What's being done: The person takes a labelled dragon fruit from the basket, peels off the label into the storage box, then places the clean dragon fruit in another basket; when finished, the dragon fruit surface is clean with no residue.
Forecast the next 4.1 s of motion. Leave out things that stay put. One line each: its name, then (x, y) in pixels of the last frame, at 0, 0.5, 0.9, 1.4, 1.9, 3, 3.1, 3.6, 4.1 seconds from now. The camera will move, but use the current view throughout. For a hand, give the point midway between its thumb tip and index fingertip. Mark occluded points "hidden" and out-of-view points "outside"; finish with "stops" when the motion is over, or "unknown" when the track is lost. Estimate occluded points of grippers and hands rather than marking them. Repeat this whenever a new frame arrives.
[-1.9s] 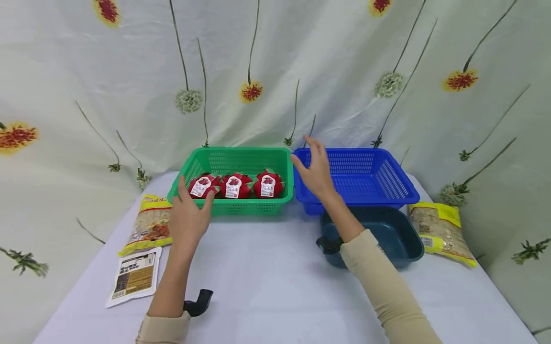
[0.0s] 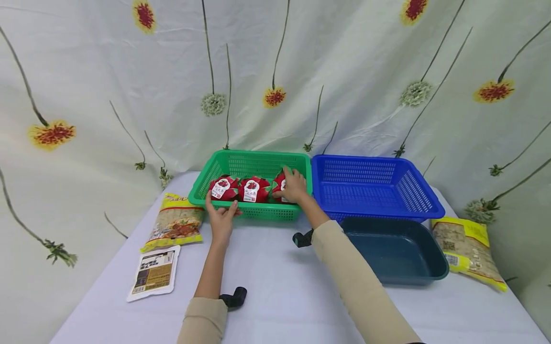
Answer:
red dragon fruit: (285, 187) (296, 172) (303, 227) (297, 262) (296, 260) (288, 255) stops
white fruit label sticker: (285, 189) (302, 173) (314, 233) (304, 262) (306, 261) (304, 255) (304, 254) (303, 252) (301, 250)
left hand: (212, 195) (214, 194) (214, 194) (214, 194) (214, 193) (217, 196) (228, 199) (277, 247) (278, 248)
right hand: (268, 179) (282, 162) (286, 220) (278, 256) (279, 254) (290, 254) (290, 253) (291, 251) (295, 240)

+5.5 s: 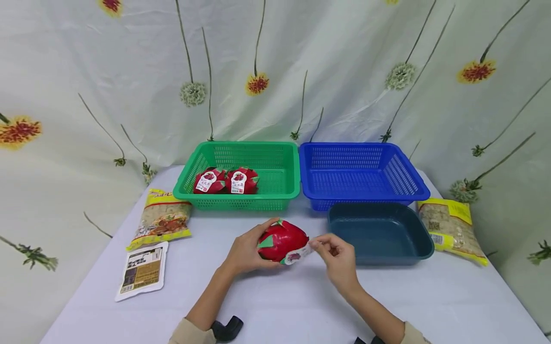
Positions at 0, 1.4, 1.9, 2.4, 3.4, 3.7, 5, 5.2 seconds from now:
red dragon fruit: (282, 241) (279, 238) (276, 241) (314, 220) (354, 176) (359, 178) (379, 181) (379, 181)
white fruit label sticker: (298, 254) (357, 235) stops
left hand: (268, 239) (267, 237) (261, 238) (293, 212) (341, 171) (345, 171) (250, 157) (197, 179)
right hand: (304, 239) (343, 233) (352, 222) (399, 175) unknown

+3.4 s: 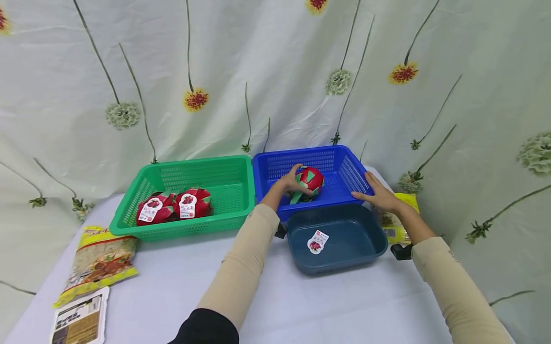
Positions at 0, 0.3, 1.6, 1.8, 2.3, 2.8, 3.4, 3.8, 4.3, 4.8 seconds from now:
red dragon fruit: (308, 182) (313, 183) (330, 184) stops
red dragon fruit: (193, 204) (193, 204) (193, 204) (193, 204) (193, 204) (188, 203) (190, 185) (219, 221) (238, 296) (225, 288)
white fruit label sticker: (187, 205) (187, 205) (187, 205) (187, 205) (187, 205) (183, 204) (191, 185) (232, 230) (251, 305) (237, 294)
left hand: (296, 177) (299, 177) (191, 177) (134, 209) (125, 223) stops

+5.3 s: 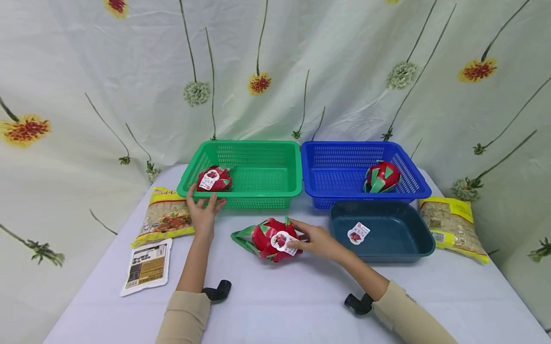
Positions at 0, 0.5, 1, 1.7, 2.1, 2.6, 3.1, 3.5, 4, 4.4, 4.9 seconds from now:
white fruit label sticker: (284, 243) (286, 235) (285, 229) (284, 228) (285, 229) (286, 231) (286, 233) (352, 219) (374, 235) stops
left hand: (194, 189) (220, 191) (266, 226) stops
right hand: (277, 231) (279, 228) (279, 222) (283, 218) (282, 219) (284, 221) (289, 231) (355, 212) (364, 223) (361, 227) (361, 230)

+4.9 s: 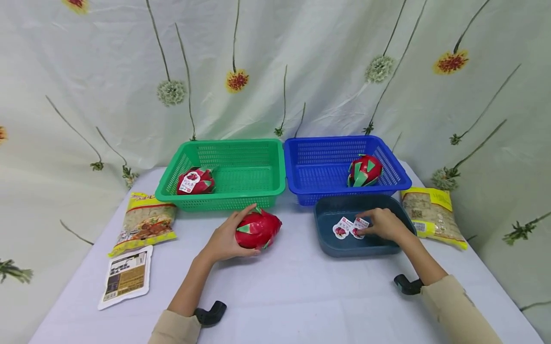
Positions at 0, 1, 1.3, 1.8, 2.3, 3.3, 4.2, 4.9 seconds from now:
red dragon fruit: (257, 230) (255, 231) (254, 236) (271, 232) (328, 132) (335, 168) stops
left hand: (247, 228) (244, 226) (238, 230) (248, 219) (304, 130) (322, 160) (314, 150) (176, 172)
right hand: (346, 225) (379, 168) (378, 175) (379, 175) (381, 174) (381, 175) (381, 175) (367, 178)

